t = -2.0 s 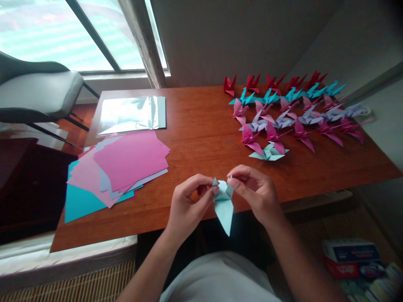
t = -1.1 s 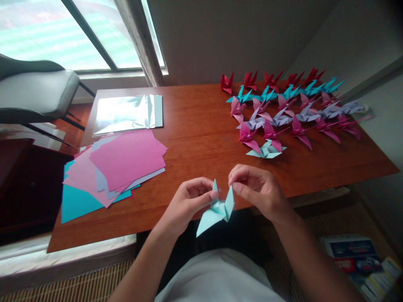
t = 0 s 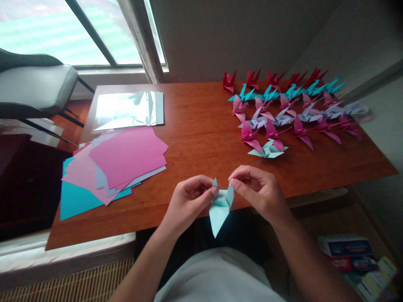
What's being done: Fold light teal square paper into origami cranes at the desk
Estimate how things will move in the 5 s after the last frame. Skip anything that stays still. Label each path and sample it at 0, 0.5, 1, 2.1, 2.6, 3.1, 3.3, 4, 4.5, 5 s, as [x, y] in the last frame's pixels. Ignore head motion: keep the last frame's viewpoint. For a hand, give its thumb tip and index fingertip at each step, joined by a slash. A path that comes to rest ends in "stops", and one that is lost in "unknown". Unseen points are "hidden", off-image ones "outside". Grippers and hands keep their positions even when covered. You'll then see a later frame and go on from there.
light teal origami crane: [221, 206] [222, 207] [222, 202] [211, 180] [209, 179] [216, 184] [217, 185] [222, 201] [225, 205] [226, 205]
left hand: [223, 193]/[217, 192] [222, 192]/[217, 194] [221, 192]/[223, 194] [214, 190]/[218, 187] [215, 189]/[218, 185] [215, 187]/[218, 183] [217, 188]/[219, 185] [220, 190]/[224, 191] [222, 194]/[228, 192] [220, 191]/[224, 192]
right hand: [230, 182]/[231, 185] [231, 181]/[235, 190] [226, 188]/[226, 188] [225, 187]/[225, 186] [227, 186]/[224, 184] [228, 185]/[223, 185] [228, 187]/[224, 187] [225, 193]/[221, 193] [225, 191]/[219, 193] [223, 188]/[226, 189]

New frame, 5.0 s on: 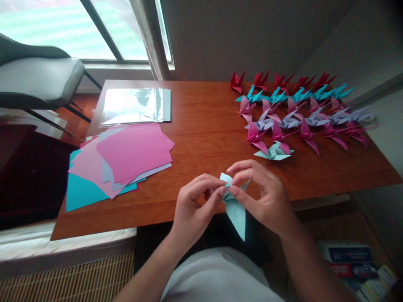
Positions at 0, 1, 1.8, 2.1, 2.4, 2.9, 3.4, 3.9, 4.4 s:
light teal origami crane: [234, 204] [238, 209] [237, 204] [234, 202] [233, 198] [232, 207] [233, 206] [232, 205] [234, 213]
left hand: [228, 190]/[232, 191] [227, 191]/[224, 198] [220, 189]/[224, 191] [219, 192]/[223, 193] [224, 191]/[223, 200] [231, 205]/[223, 214] [232, 204]/[222, 215] [229, 208]/[220, 218] [230, 209]/[222, 218]
right hand: [231, 187]/[234, 188] [228, 191]/[232, 194] [229, 187]/[231, 189] [228, 187]/[231, 188] [230, 194]/[232, 195] [231, 208]/[231, 208] [232, 207]/[231, 209] [231, 210]/[232, 214] [231, 212]/[232, 212]

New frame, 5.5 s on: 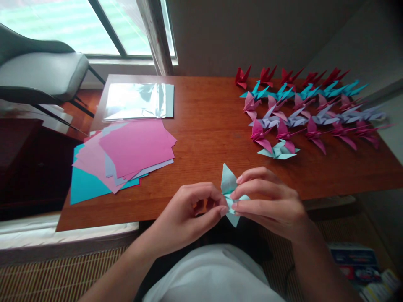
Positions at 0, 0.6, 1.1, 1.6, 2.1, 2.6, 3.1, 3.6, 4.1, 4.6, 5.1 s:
light teal origami crane: [230, 199] [231, 204] [232, 206] [237, 216] [238, 212] [240, 213] [241, 213] [238, 211] [237, 211] [244, 204] [241, 206]
left hand: [228, 209]/[224, 216] [229, 213]/[226, 219] [225, 210]/[230, 214] [220, 206]/[226, 207] [217, 205]/[225, 208] [221, 201]/[224, 205] [227, 203]/[226, 209] [226, 198]/[223, 204] [224, 199]/[222, 206] [218, 195]/[215, 203] [224, 192]/[228, 192]
right hand: [238, 211]/[234, 212] [234, 211]/[236, 212] [232, 211]/[234, 212] [229, 206]/[232, 210] [229, 205]/[233, 202] [227, 200]/[230, 202] [228, 200]/[231, 205] [228, 196]/[231, 201] [227, 197]/[229, 201] [233, 186]/[235, 188] [232, 186]/[235, 188]

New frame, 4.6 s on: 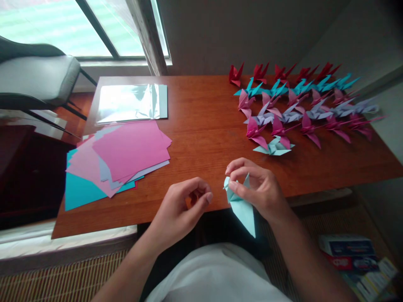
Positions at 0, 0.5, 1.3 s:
left hand: [214, 194]/[211, 203] [220, 191]/[224, 191] [230, 189]/[232, 192]

